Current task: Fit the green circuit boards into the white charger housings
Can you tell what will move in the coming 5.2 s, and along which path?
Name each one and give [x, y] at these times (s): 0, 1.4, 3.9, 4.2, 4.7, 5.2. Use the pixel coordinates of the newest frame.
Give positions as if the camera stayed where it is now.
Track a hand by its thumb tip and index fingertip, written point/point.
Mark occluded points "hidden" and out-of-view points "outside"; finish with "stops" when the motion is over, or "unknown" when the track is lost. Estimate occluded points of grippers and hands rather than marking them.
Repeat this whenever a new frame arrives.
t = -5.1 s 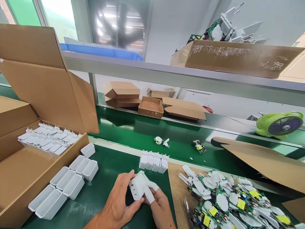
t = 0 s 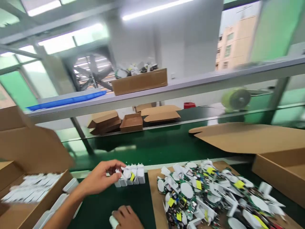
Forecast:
white charger housing: [71, 186] [70, 181] [94, 197] [97, 199] [95, 199] [90, 198]
green circuit board with plug cap: hidden [101, 217] hidden [111, 202] [108, 202] [109, 206]
left hand: [121, 174]/[125, 170] [77, 178]/[76, 175] [107, 216]/[110, 190] stops
right hand: outside/[111, 223] outside/[104, 215] unknown

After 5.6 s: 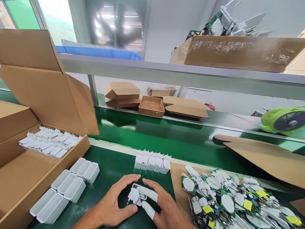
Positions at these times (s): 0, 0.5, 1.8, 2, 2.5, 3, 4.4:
left hand: [134, 205]/[139, 179] [134, 181]/[136, 174] [122, 173]/[124, 157] [124, 176]/[128, 161] [137, 198]/[142, 181] [134, 195]/[135, 180] [138, 196]/[142, 182]
right hand: [147, 201]/[138, 186] [146, 203]/[137, 193] [149, 200]/[137, 187] [148, 201]/[135, 190] [150, 206]/[139, 193] [145, 203]/[144, 190] [154, 215]/[142, 196]

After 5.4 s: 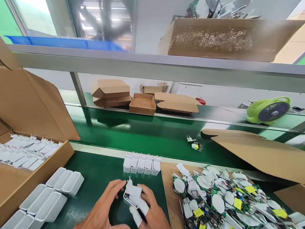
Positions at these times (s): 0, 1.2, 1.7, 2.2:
white charger housing: [132, 198] [126, 207] [129, 204] [130, 203]
left hand: [129, 228]/[125, 183] [132, 223]/[123, 189] [127, 211]/[126, 184] [127, 210]/[128, 200]

